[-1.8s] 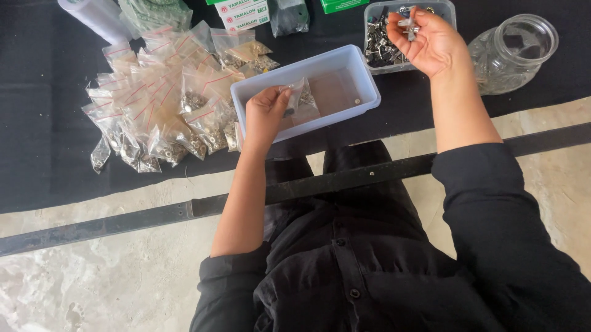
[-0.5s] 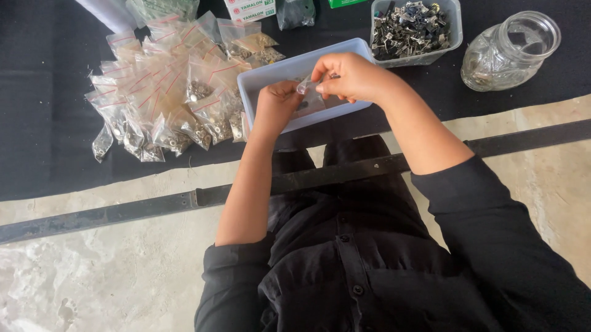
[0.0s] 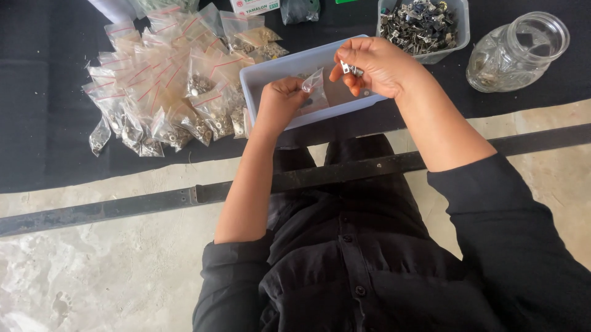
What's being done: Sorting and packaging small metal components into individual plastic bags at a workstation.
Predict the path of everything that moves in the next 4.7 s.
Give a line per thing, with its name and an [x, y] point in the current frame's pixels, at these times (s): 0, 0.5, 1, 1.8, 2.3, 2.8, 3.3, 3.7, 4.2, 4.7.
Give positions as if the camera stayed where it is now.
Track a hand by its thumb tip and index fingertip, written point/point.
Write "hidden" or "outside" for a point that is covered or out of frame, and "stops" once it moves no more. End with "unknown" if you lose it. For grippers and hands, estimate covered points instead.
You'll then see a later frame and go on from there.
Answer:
first bunch of small metal parts: [351, 69] [326, 67] [330, 64] [326, 73] [326, 73] [337, 68] [347, 64] [353, 78] [326, 79] [342, 63]
left hand: [311, 90]/[313, 92] [311, 90]/[304, 101] [312, 89]/[297, 103] [310, 88]/[293, 102] [313, 89]/[287, 101] [314, 91]/[299, 105] [305, 86]/[302, 102] [308, 95]/[312, 98] [313, 93]/[317, 97] [312, 95]/[318, 94]
right hand: [337, 53]/[339, 62] [325, 59]/[320, 57] [317, 70]/[316, 71] [316, 79]/[316, 77] [316, 83]/[318, 81] [324, 85]/[319, 92] [347, 65]/[336, 53] [342, 66]/[336, 70] [328, 76]/[327, 78] [348, 71]/[327, 67]

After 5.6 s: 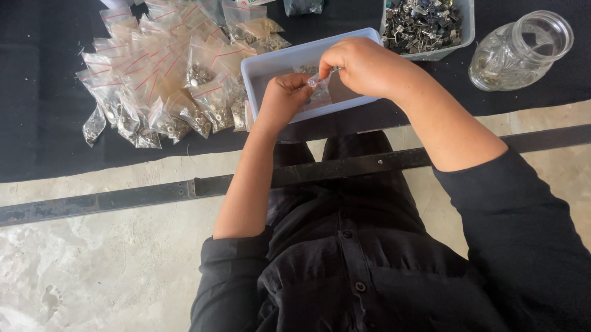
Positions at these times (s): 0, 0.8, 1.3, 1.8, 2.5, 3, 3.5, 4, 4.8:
small clear zip bag with red stripe: [319, 89] [317, 86] [316, 84] [314, 81] [296, 51] [309, 61] [285, 59] [289, 67] [288, 71]
first bunch of small metal parts: hidden [320, 75] [316, 81] [318, 89] [298, 64] [296, 74] [294, 84] hidden hidden
second bunch of small metal parts: hidden hidden hidden hidden [424, 1] [396, 39] [452, 15] [447, 13] [439, 10]
left hand: [317, 85]/[318, 90] [316, 84]/[310, 97] [314, 82]/[318, 87] [321, 87]/[322, 68] [312, 62]/[318, 56] [306, 68]/[320, 70] [282, 56]/[302, 48] [292, 69]/[302, 64] [288, 72]/[300, 67]
right hand: [349, 69]/[326, 79] [329, 76]/[311, 75] [338, 79]/[325, 75] [326, 66]/[327, 71] [434, 9]/[427, 3] [402, 31]/[402, 30] [464, 8]/[460, 8] [414, 34]/[410, 34] outside

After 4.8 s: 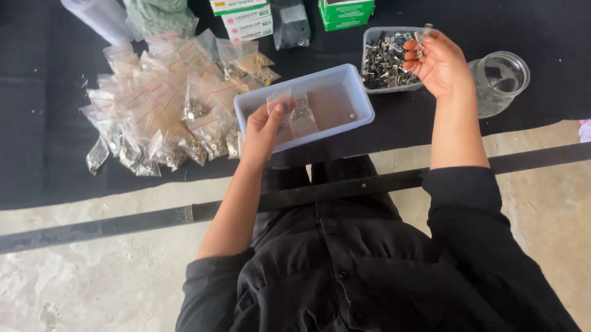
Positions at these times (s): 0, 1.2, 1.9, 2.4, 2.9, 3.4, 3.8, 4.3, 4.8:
small clear zip bag with red stripe: [280, 105] [290, 105] [289, 108] [293, 111] [294, 120] [310, 125] [306, 124] [308, 122] [311, 119]
second bunch of small metal parts: [417, 50] hidden [411, 39] [333, 101] [319, 118] [323, 119] [326, 120] stops
left hand: [280, 107]/[291, 100] [284, 101]/[303, 100] [290, 107]/[300, 102] [300, 111]/[304, 104] [305, 118]/[308, 114] [313, 124]/[317, 118] [302, 128]/[302, 126] [302, 127]/[300, 128] [306, 128]/[306, 129]
right hand: [422, 38]/[421, 37] [405, 39]/[402, 42] [414, 32]/[415, 31] [331, 96]/[324, 89] [312, 123]/[303, 116] [319, 126]/[311, 127] [320, 133]/[321, 138] [328, 128]/[320, 121] [330, 115]/[318, 113]

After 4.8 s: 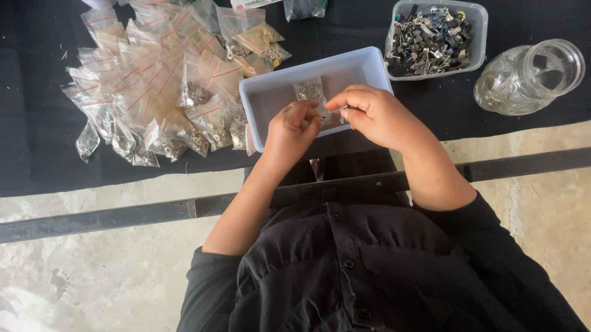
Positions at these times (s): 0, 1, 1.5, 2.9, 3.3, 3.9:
small clear zip bag with red stripe: [322, 113] [329, 124] stops
second bunch of small metal parts: [344, 113] [336, 117] [332, 119] hidden hidden hidden
left hand: [317, 121]/[316, 122] [333, 151]/[337, 105] [335, 143]/[338, 114] [335, 139]/[335, 114] stops
right hand: [346, 110]/[332, 108] [349, 118]/[341, 128] [354, 116]/[340, 119] [341, 119]/[331, 120] [344, 118]/[331, 116] [338, 120]/[331, 121]

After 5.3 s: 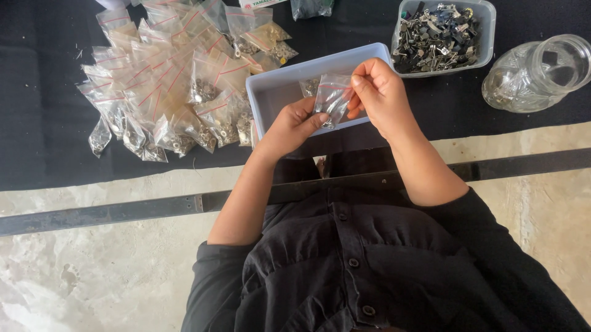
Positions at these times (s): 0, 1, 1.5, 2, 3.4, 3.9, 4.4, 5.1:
small clear zip bag with red stripe: [332, 100] [326, 107] [323, 106] [324, 106] [316, 47] [286, 1] stops
first bunch of small metal parts: [328, 120] hidden hidden hidden [316, 64] [290, 13] [283, 12] [281, 10]
second bunch of small metal parts: [331, 116] hidden hidden hidden [316, 64] [290, 13] [283, 12] [281, 10]
left hand: [326, 114]/[329, 118] [324, 105]/[332, 92] [322, 103]/[323, 100] [330, 106]/[332, 98] [314, 105]/[302, 76] [344, 145]/[348, 125] stops
right hand: [353, 76]/[353, 84] [335, 101]/[334, 98] [337, 97]/[338, 89] [332, 101]/[330, 100] [321, 43]/[318, 46] outside outside outside

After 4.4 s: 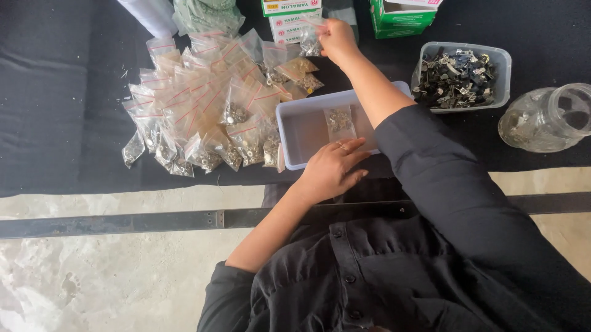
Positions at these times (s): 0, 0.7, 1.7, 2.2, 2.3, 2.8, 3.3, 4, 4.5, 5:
small clear zip bag with red stripe: [311, 38] [311, 37] [324, 94] [325, 115] [329, 118] [336, 124] [338, 114] [361, 116] [333, 102] [338, 120]
first bunch of small metal parts: [310, 48] [309, 46] [318, 96] [325, 130] [325, 128] [327, 121] [329, 115] [347, 119] [360, 122] [358, 130]
second bunch of small metal parts: [310, 48] [309, 46] [318, 96] [325, 130] [325, 128] [327, 121] [329, 115] [347, 119] [360, 122] [358, 130]
left hand: [364, 172]/[368, 154] [365, 174]/[368, 156] [328, 115]/[309, 85] [321, 116]/[334, 115] [328, 121]/[339, 116] [339, 129]/[327, 144] [335, 127]/[328, 97] [355, 114]/[372, 94] [312, 108]/[311, 83] [343, 139]/[334, 88]
right hand: [322, 36]/[315, 28] [321, 37]/[313, 32] [332, 89]/[327, 93] [347, 117]/[341, 109] [352, 110]/[349, 98] [342, 128]/[346, 128] [353, 100]/[356, 101] [353, 100]/[345, 106] [363, 98]/[352, 104] [349, 115]/[351, 109]

